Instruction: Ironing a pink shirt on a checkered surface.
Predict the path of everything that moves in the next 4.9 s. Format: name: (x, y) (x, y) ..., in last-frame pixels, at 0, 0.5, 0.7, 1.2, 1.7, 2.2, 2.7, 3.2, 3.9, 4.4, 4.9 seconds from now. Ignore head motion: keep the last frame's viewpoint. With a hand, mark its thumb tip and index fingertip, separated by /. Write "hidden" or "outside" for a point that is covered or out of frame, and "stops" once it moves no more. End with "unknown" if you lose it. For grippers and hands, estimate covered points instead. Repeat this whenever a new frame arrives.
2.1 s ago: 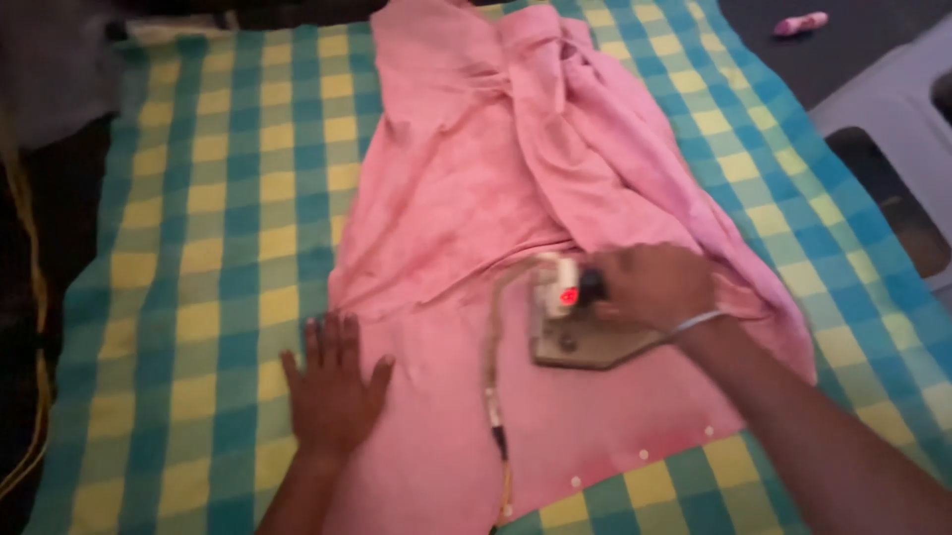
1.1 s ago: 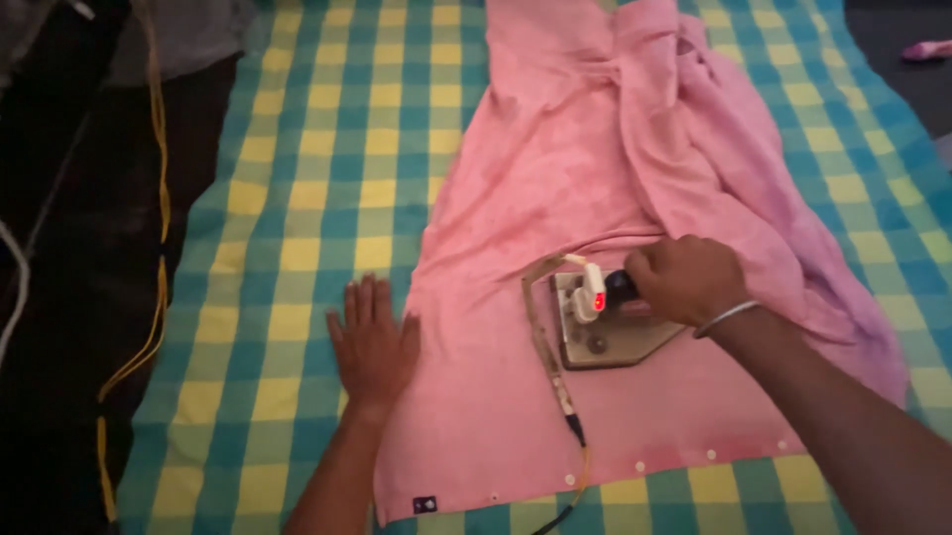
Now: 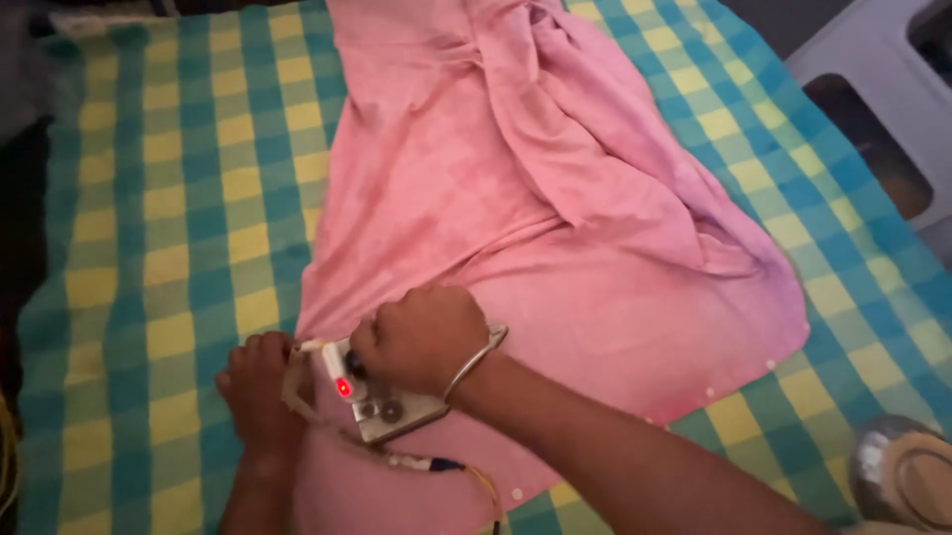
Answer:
metal clothes iron with black handle: (394, 383) (637, 326) (684, 331) (593, 382) (665, 353) (660, 362) (664, 369) (620, 348) (642, 366) (646, 363) (659, 365)
left hand: (301, 350)/(289, 349) (305, 338)/(289, 349) (305, 340)/(290, 350) (303, 337)/(286, 348) (302, 339)/(287, 354) (295, 341)/(289, 344) (609, 514)/(595, 472) (597, 516)/(585, 472) (596, 513)/(583, 470) (596, 491)/(573, 450) (603, 491)/(563, 436)
right hand: (364, 324)/(401, 345) (663, 302)/(677, 291) (717, 311)/(724, 297) (610, 345)/(627, 354) (702, 312)/(713, 325) (688, 312)/(695, 329) (669, 314)/(682, 331) (587, 275)/(608, 307) (647, 313)/(668, 347) (657, 289)/(661, 308) (671, 295)/(672, 303)

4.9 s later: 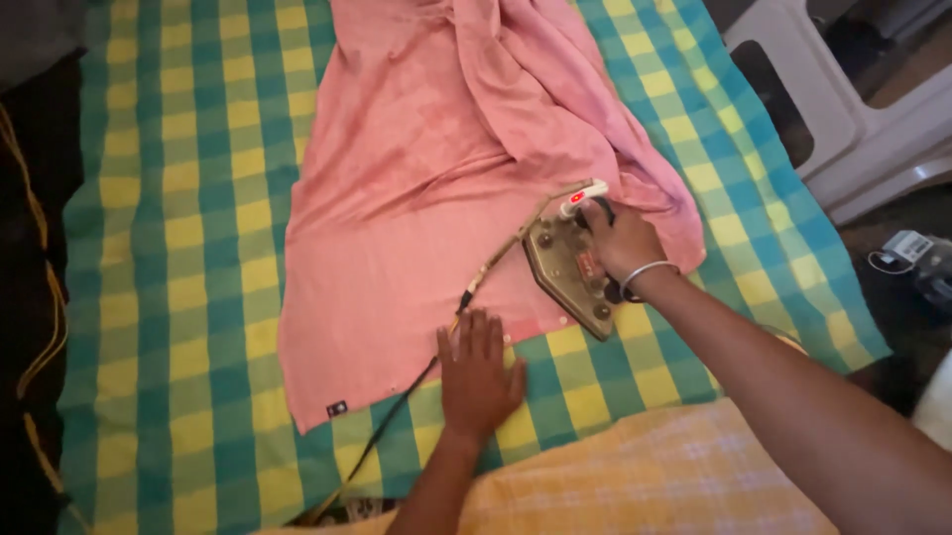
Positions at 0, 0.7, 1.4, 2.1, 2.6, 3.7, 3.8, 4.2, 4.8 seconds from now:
metal clothes iron with black handle: (577, 265) (575, 277) (538, 242) (521, 246) (520, 274) (504, 236) (508, 262) (495, 261) (468, 285)
left hand: (522, 360)/(493, 317) (516, 358)/(490, 317) (498, 348)/(484, 323) (469, 346)/(454, 337) (443, 358)/(418, 315) (439, 352)/(403, 304) (438, 355)/(402, 306) (437, 353)/(401, 305) (426, 354)/(398, 308)
right hand: (585, 201)/(594, 217) (590, 216)/(605, 256) (550, 172)/(547, 195) (532, 180)/(544, 221) (525, 211)/(549, 242) (511, 168)/(528, 188) (514, 195)/(539, 227) (494, 199)/(514, 233) (473, 222)/(499, 255)

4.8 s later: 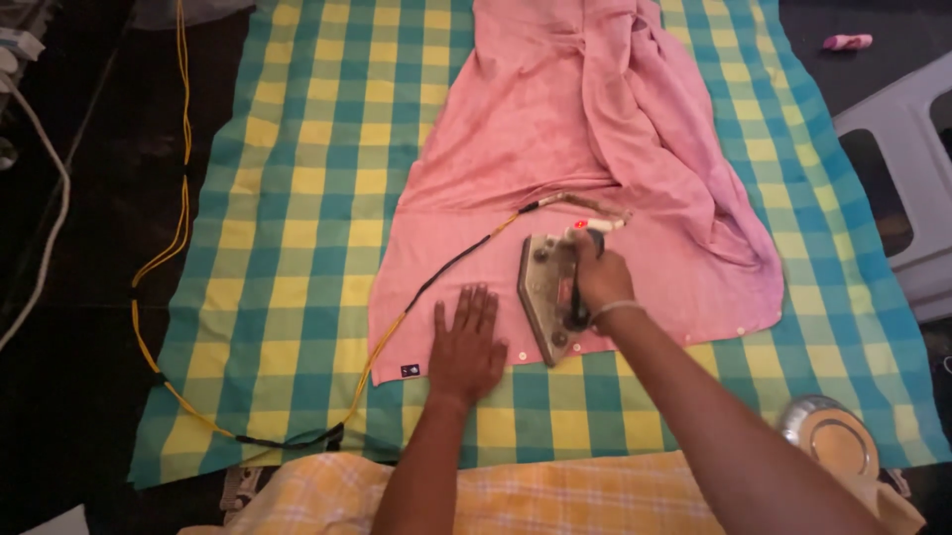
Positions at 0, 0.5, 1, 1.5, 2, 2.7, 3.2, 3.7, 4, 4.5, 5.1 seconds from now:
metal clothes iron with black handle: (556, 291) (545, 251) (548, 316) (575, 251) (604, 284) (609, 271) (641, 273) (660, 276) (662, 295) (668, 295) (657, 306)
left hand: (505, 344)/(490, 295) (487, 332)/(476, 296) stops
right hand: (581, 234)/(590, 271) (561, 187)/(564, 226) (567, 255)/(579, 290) (588, 192)/(596, 214) (629, 226)/(638, 260) (640, 212)/(648, 246) (662, 217)/(660, 230) (693, 217)/(701, 239) (696, 240)/(701, 277) (694, 250)/(698, 280) (685, 258)/(700, 285)

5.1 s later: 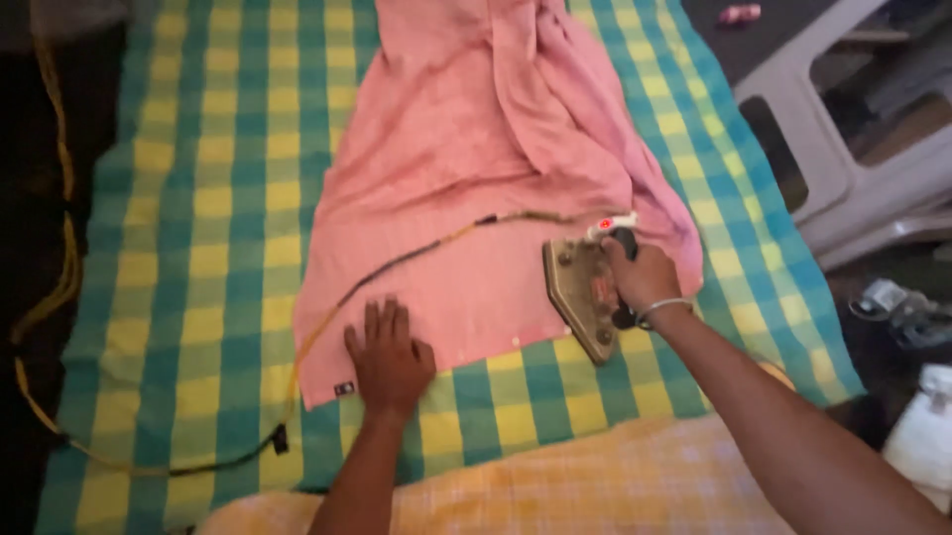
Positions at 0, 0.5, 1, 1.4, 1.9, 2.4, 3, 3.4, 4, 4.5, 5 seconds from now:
metal clothes iron with black handle: (588, 291) (594, 265) (581, 252) (620, 270) (623, 263) (640, 278) (539, 366) (591, 286) (584, 275) (594, 267) (606, 251)
left hand: (417, 342)/(404, 308) (415, 345)/(402, 312) (412, 342)/(399, 309) (415, 340)/(402, 309) (416, 339)/(407, 310) (415, 342)/(404, 312) (541, 383)/(548, 302) (594, 285)/(596, 239) (607, 260)/(594, 248) (620, 246)/(602, 242) (639, 228)/(614, 226)
right hand: (607, 242)/(626, 266) (613, 215)/(625, 244) (588, 199)/(603, 231) (631, 230)/(649, 253) (624, 227)/(646, 241) (652, 283)/(647, 262) (541, 355)/(537, 341) (611, 262)/(606, 243) (680, 216)/(692, 213) (629, 206)/(630, 195) (680, 217)/(693, 219)

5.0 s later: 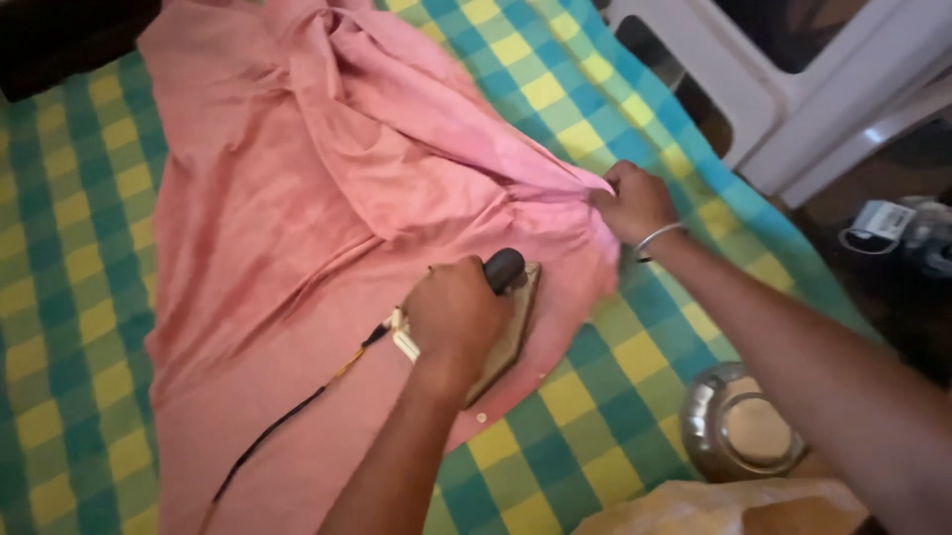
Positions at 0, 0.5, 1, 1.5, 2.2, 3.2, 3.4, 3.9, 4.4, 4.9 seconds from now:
metal clothes iron with black handle: (476, 327) (554, 296) (561, 313) (583, 295) (564, 309) (520, 298) (499, 299) (498, 274) (502, 266) (501, 256)
pink shirt: (354, 256) (373, 252) (373, 252) (373, 252) (385, 263) (388, 254) (385, 250) (376, 249) stops
left hand: (506, 282)/(478, 288) (590, 269)/(565, 261) (572, 302)/(570, 288) (592, 291)/(591, 273) (575, 301)/(574, 281) (555, 266)/(521, 259) (528, 262)/(494, 257) (520, 242)/(501, 238) (523, 233)/(497, 226) (520, 218)/(490, 212)
right hand: (584, 211)/(602, 204) (629, 258)/(639, 269) (637, 252)/(645, 263) (654, 246)/(657, 259) (622, 244)/(656, 263) (630, 208)/(647, 237) (564, 210)/(575, 186) (553, 191)/(573, 171) (622, 231)/(640, 235) (615, 241)/(632, 243)

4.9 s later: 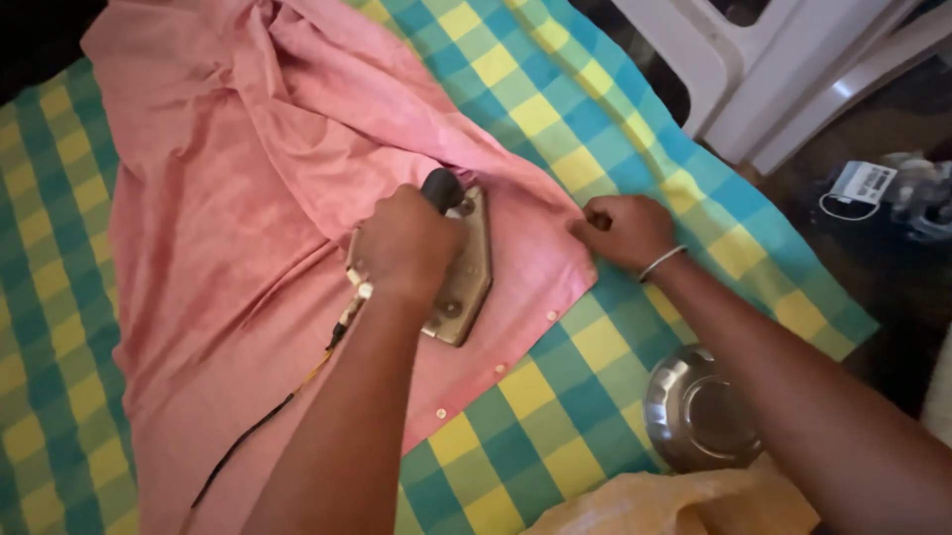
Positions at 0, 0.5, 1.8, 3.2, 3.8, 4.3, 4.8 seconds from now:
metal clothes iron with black handle: (428, 262) (466, 265) (502, 296) (376, 367) (337, 354) (358, 362) (342, 369)
left hand: (451, 219)/(422, 214) (501, 240)/(466, 215) (539, 272)/(509, 252) (323, 314)/(334, 330) (281, 270)/(282, 259) (289, 333)/(280, 294) (287, 362)/(272, 322)
right hand: (568, 230)/(590, 231) (583, 223)/(598, 228) (607, 217)/(606, 230) (409, 335)/(427, 334) (322, 305)/(332, 325) (352, 310)/(358, 332) (320, 312)/(340, 340)

